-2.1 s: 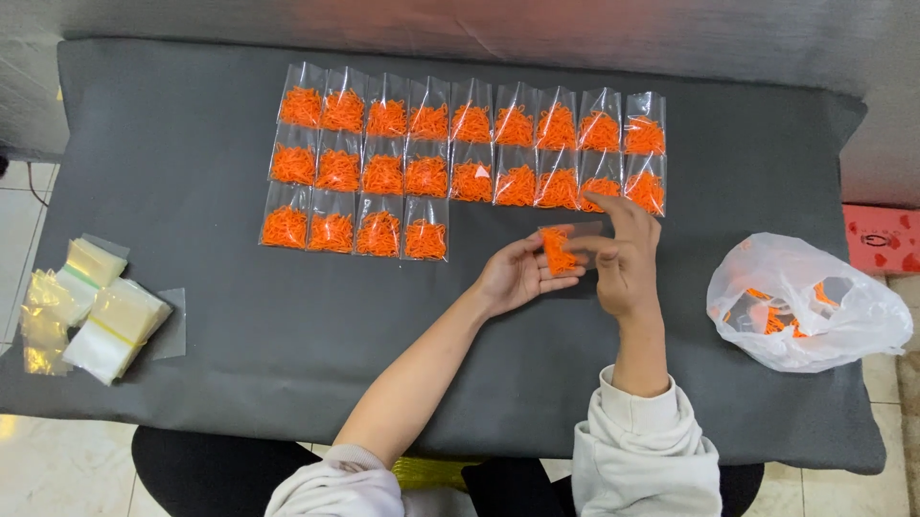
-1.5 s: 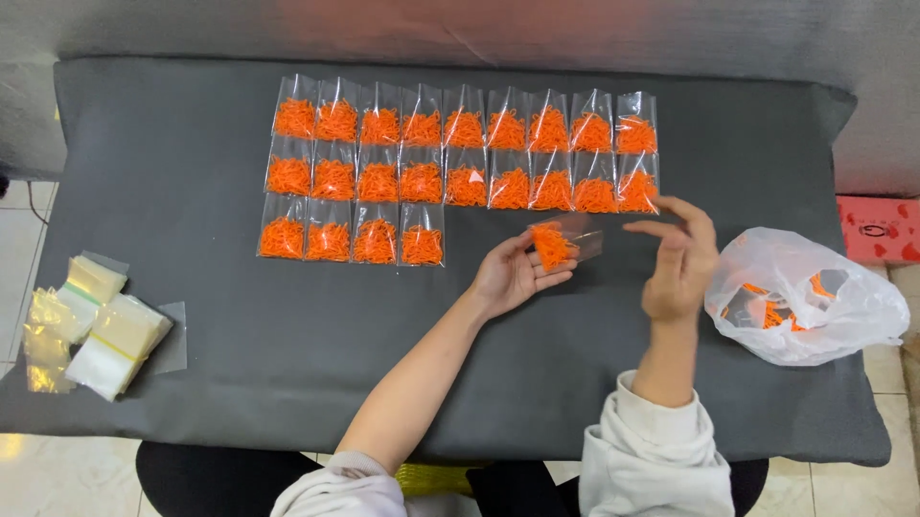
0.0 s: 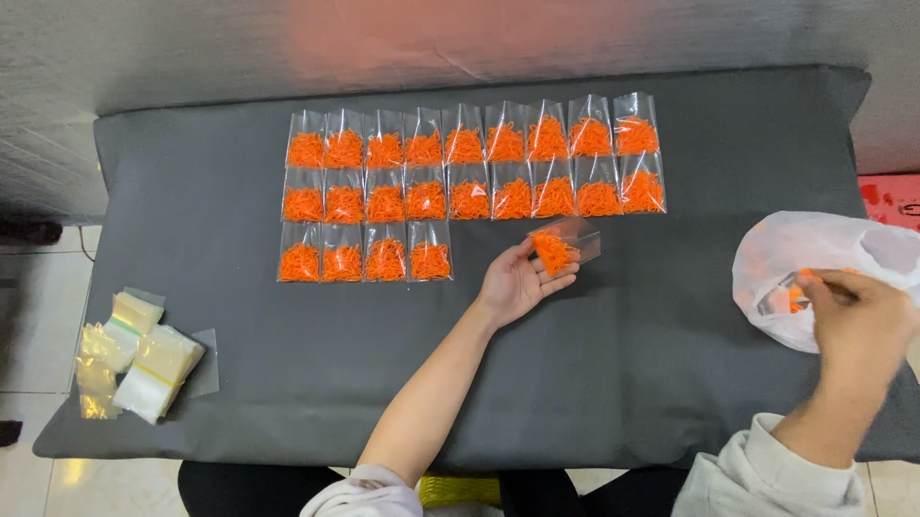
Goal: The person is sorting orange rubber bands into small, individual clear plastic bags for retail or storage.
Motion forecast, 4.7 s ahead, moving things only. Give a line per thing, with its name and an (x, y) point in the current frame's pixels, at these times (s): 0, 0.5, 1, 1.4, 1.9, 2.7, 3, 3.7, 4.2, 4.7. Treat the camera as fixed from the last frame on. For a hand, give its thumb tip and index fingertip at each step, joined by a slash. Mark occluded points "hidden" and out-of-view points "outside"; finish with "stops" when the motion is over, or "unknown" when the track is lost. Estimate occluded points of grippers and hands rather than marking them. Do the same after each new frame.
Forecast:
pinch of orange rubber bands: (804, 277) (805, 355) (641, 254) (578, 239) (570, 230) hidden hidden hidden hidden hidden
right hand: (802, 280)/(807, 284) (803, 346)/(806, 335) (647, 248)/(641, 246) (583, 234)/(577, 227) (577, 226)/(577, 220) (605, 235)/(570, 241) (590, 242)/(569, 250) (571, 251)/(565, 253) (573, 258)/(564, 256) (585, 252)/(555, 244)

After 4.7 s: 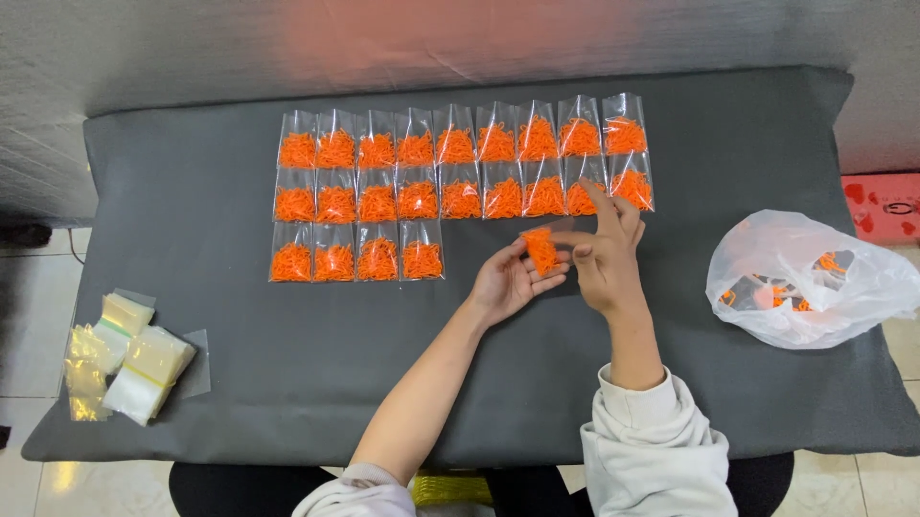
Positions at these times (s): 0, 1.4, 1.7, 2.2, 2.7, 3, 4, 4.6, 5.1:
white plastic carrier bag: (805, 280) (802, 276) (805, 273) (806, 273) (832, 280) (825, 275) (809, 270) stops
pinch of orange rubber bands: hidden hidden hidden hidden hidden hidden (846, 244) (586, 227) (573, 243)
right hand: (579, 253)/(550, 245) (810, 247)/(743, 302) (738, 302)/(756, 311) (753, 256)/(780, 242) (816, 262)/(818, 259) (810, 268)/(812, 258) (855, 255)/(867, 239) (599, 225)/(589, 220) (589, 232)/(581, 229)

